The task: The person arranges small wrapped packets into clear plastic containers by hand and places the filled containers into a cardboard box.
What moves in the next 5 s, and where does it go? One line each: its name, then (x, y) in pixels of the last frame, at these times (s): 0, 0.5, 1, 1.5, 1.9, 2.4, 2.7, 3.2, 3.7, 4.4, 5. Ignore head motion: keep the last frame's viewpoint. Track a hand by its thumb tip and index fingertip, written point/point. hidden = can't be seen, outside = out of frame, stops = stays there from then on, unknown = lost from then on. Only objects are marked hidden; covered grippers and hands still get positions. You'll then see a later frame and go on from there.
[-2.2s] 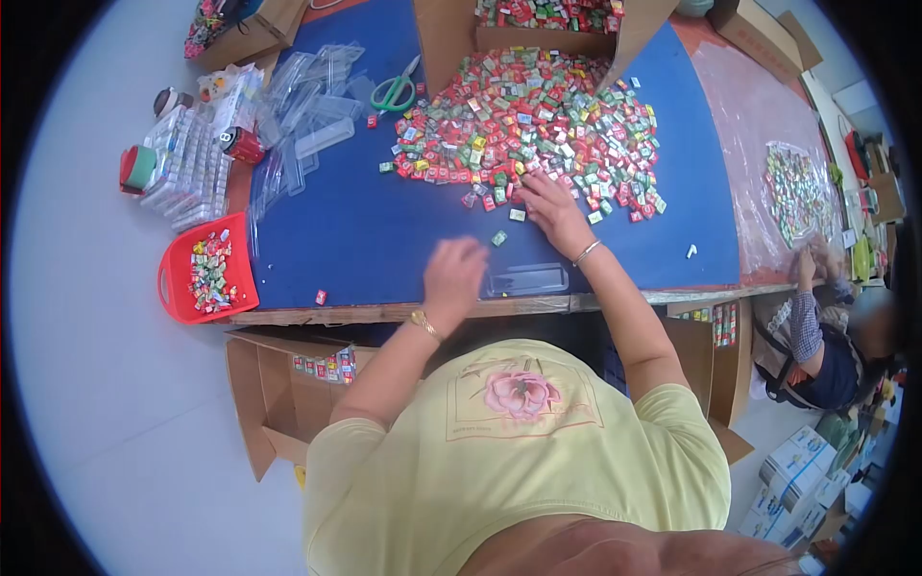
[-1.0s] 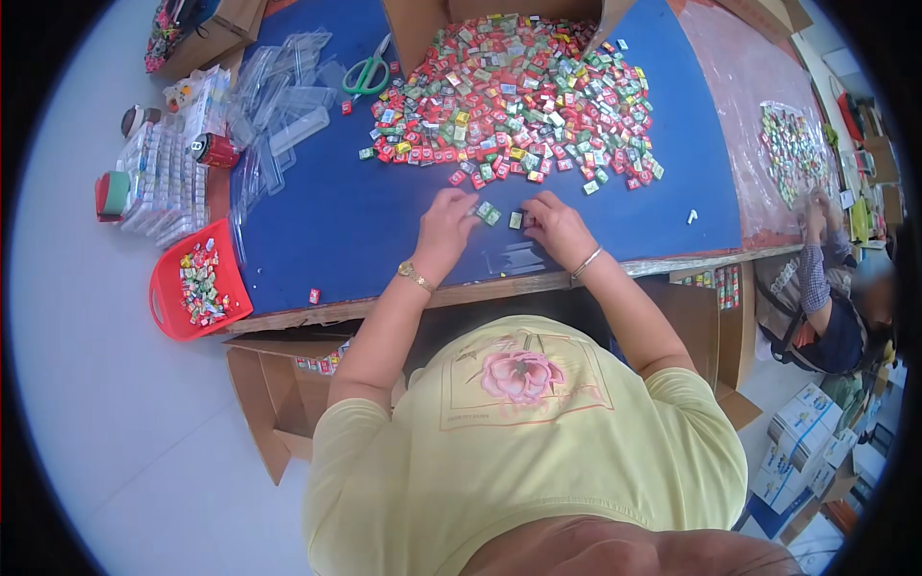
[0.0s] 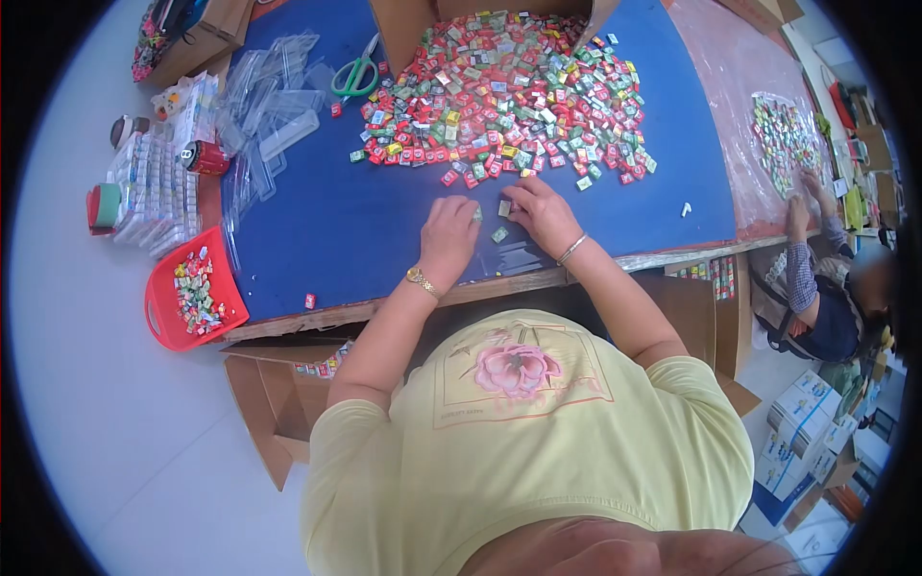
green wrapped packet: (500, 235) (493, 223) stops
red wrapped packet: (449, 177) (449, 177) (449, 177) (446, 205) (455, 229) hidden hidden hidden hidden hidden hidden
left hand: (477, 225)/(477, 205) (469, 231)/(465, 211) (480, 228)/(478, 206) (451, 214)/(448, 198) (460, 241)/(451, 222) (480, 233)/(477, 207) (479, 232)/(478, 212) (477, 233)/(476, 208) (475, 233)/(475, 209) (463, 233)/(464, 215) (471, 234)/(471, 210)
right hand: (514, 218)/(508, 198) (488, 233)/(491, 222) (522, 208)/(519, 186) (531, 207)/(529, 195) (522, 222)/(524, 208) (520, 189)/(519, 164) (523, 172)/(519, 152) (529, 151)/(527, 142) (579, 187)/(575, 176) (488, 221)/(486, 204) (520, 222)/(507, 196)

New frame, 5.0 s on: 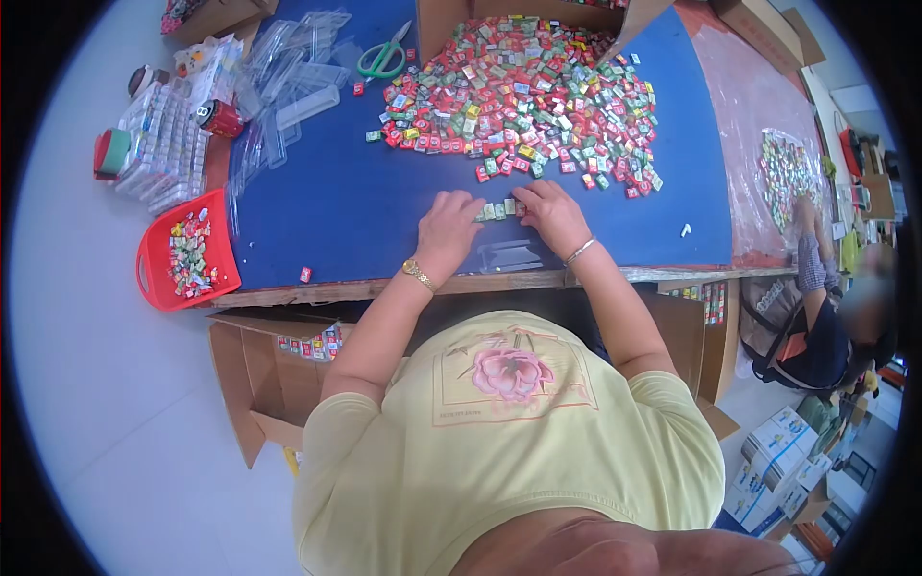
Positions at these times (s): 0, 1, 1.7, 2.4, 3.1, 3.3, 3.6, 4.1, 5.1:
clear plastic container: (510, 256) (510, 256) (524, 232) (503, 258) stops
clear plastic container: hidden hidden hidden hidden hidden (295, 180) (470, 222) (492, 230) (492, 230)
frosted white plastic container: (307, 105) (307, 105) (307, 105) (307, 105) (357, 119) stops
clear plastic container: hidden hidden hidden (233, 205) (278, 242) stops
clear plastic container: hidden hidden hidden hidden (304, 166) (306, 189) stops
green wrapped packet: (498, 212) (531, 245) (526, 230) (504, 258) stops
pale green wrapped packet: (510, 207) (542, 243) (536, 230) (514, 258) stops
green wrapped packet: (480, 215) (511, 247) (505, 233) (483, 260) stops
red wrapped packet: hidden hidden (494, 235) (473, 260) stops
red wrapped packet: (519, 209) (552, 241) hidden hidden hidden hidden hidden hidden hidden
red wrapped packet: (549, 201) (549, 201) hidden hidden (542, 211) (540, 211) (542, 210) (513, 195) (511, 196)
left hand: (477, 226)/(480, 203) (495, 259)/(501, 243) (499, 241)/(499, 216) (253, 215)/(243, 209) (330, 189)/(314, 171) (321, 195)/(309, 176) (440, 233)/(446, 219) (484, 187)/(482, 163) (473, 191)/(466, 171)
right hand: (526, 221)/(517, 193) (557, 251)/(554, 231) (548, 249)/(545, 224) (536, 231)/(535, 223) (532, 234)/(530, 229) (532, 233)/(530, 228) (542, 226)/(542, 218) (518, 206)/(524, 194) (540, 192)/(538, 174)

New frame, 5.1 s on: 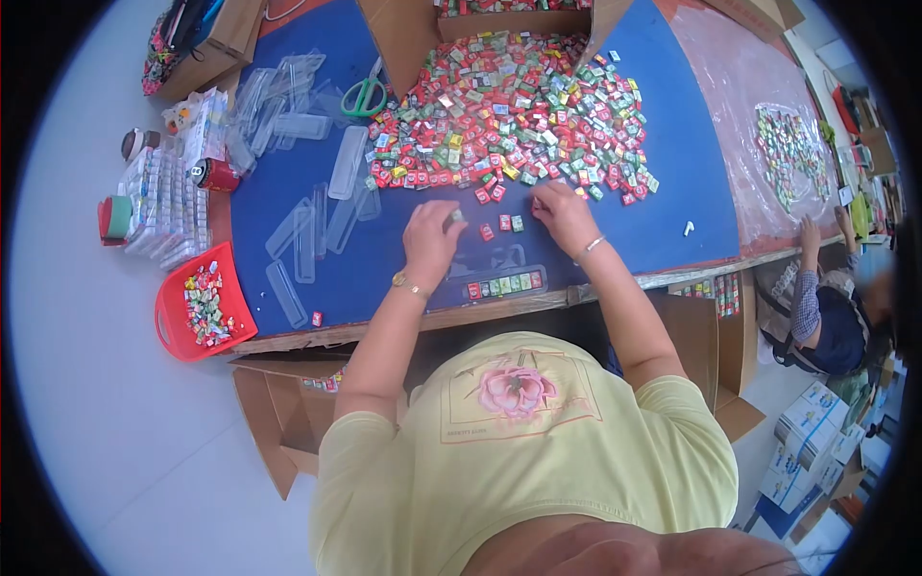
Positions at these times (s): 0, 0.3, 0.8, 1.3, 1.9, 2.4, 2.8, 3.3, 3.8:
red wrapped packet: (504, 222) (504, 222) (504, 222) (504, 222) (504, 224) (498, 226) (492, 227) (495, 227) (485, 262)
left hand: (466, 222)/(456, 203) (481, 243)/(477, 218) (488, 235)/(490, 215) (483, 237)/(486, 215) (490, 237)/(491, 221) (474, 237)/(474, 220) (479, 241)/(481, 222) (477, 241)/(480, 222) (469, 276)/(471, 254)
right hand: (533, 213)/(528, 195) (553, 236)/(545, 215) (540, 231)/(537, 214) (528, 230)/(518, 210) (530, 189)/(523, 181) (488, 228)/(495, 220) (520, 236)/(507, 211) (517, 233)/(506, 213) (510, 265)/(502, 248)

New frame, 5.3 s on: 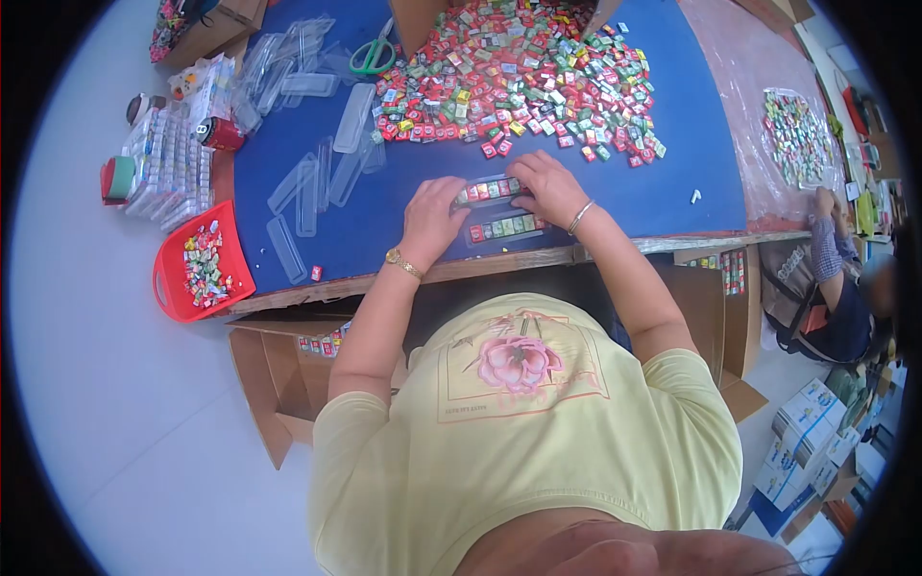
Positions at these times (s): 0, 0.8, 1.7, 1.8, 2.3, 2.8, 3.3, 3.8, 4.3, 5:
clear plastic container: (488, 192) (506, 234) (513, 238) stops
left hand: (464, 211)/(463, 183) (395, 183)/(380, 163) (493, 167)/(487, 149) (494, 159)/(487, 141) (494, 138)/(495, 124) (480, 168)/(474, 152) (485, 186)/(480, 165) (492, 176)/(488, 162) (473, 166)/(471, 152) (483, 189)/(479, 170)
right hand: (520, 202)/(511, 178) (532, 239)/(525, 211) (515, 165)/(515, 153) (512, 165)/(512, 152) (517, 132)/(514, 122) (538, 157)/(533, 142) (526, 161)/(520, 149) (518, 174)/(513, 163) (540, 165)/(534, 145) (512, 175)/(507, 153)

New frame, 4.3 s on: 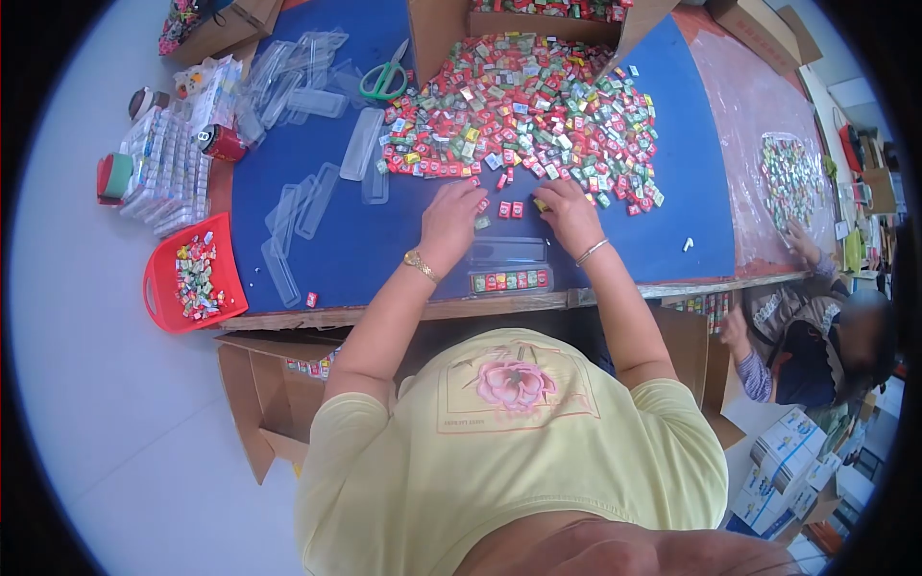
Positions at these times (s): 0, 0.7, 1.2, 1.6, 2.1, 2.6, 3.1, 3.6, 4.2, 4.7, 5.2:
red wrapped packet: (517, 209) (514, 209) (522, 208) (521, 210) (521, 211) (515, 209) (525, 211) (534, 214) (535, 214) (528, 216) (517, 249)
red wrapped packet: (504, 209) (504, 209) (504, 209) (504, 209) (504, 209) (503, 209) hidden hidden hidden (507, 219) (495, 251)
yellow wrapped packet: (540, 204) (534, 207) (530, 209) hidden hidden hidden hidden (543, 219) (542, 218) (534, 233) (527, 248)
left hand: (478, 207)/(477, 193) (485, 230)/(482, 212) (483, 222)/(480, 198) (487, 217)/(486, 200) (467, 223)/(464, 207) (494, 222)/(493, 199) (509, 227)/(510, 205) (517, 226)/(518, 208) (509, 227)/(510, 200) (497, 229)/(503, 208) (483, 258)/(484, 238)
right hand: (542, 210)/(539, 191) (514, 219)/(512, 197) (529, 222)/(524, 200) (468, 187)/(461, 179) (496, 182)/(498, 169) (516, 217)/(517, 198) (529, 222)/(525, 202) (549, 219)/(549, 202) (548, 229)/(550, 204) (535, 225)/(528, 204) (531, 252)/(527, 236)

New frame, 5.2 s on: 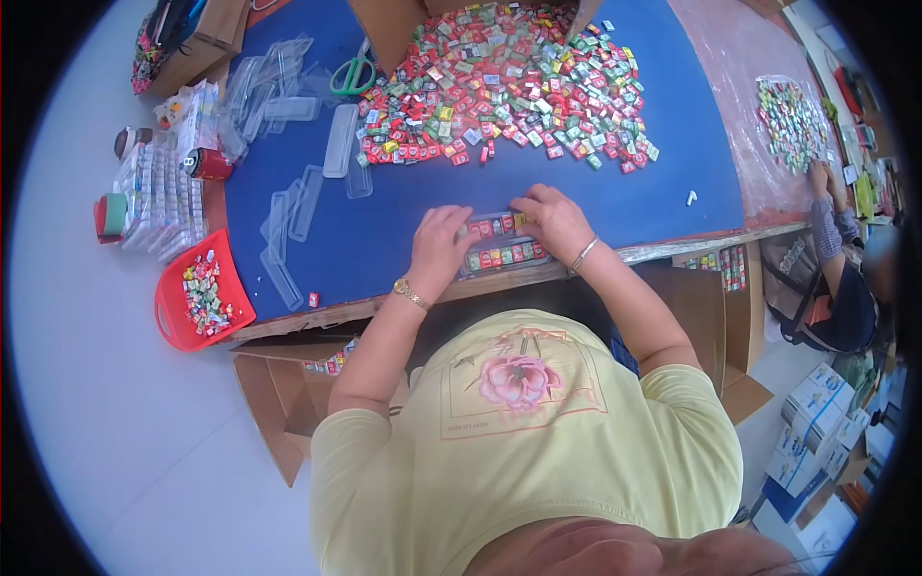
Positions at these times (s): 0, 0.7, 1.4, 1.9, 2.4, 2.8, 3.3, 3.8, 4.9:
clear plastic container: (496, 228) (493, 212) (500, 208) (494, 212) (505, 253) stops
clear plastic container: (359, 173) (359, 173) (359, 173) (359, 173) (359, 173) (351, 184) (475, 215) stops
red wrapped packet: (507, 222) (505, 206) (512, 204) (512, 208) (515, 251) stops
red wrapped packet: (486, 228) (486, 217) (492, 211) (491, 213) (494, 255) stops
yellow wrapped packet: (519, 220) (514, 200) (523, 200) (525, 224) (528, 248) stops
left hand: (473, 236)/(472, 215) (474, 232)/(471, 221) (476, 232)/(471, 216) (473, 239)/(470, 209) (436, 234)/(422, 214) (358, 200)/(340, 189) (461, 231)/(464, 219) (459, 179)/(460, 163) (449, 192)/(447, 175)
right hand: (523, 224)/(516, 207) (521, 199)/(522, 188) (532, 210)/(535, 192) (529, 224)/(526, 208) (543, 237)/(547, 226) (551, 212)/(554, 205) (483, 161)/(482, 145) (511, 161)/(489, 143) (484, 184)/(476, 171)

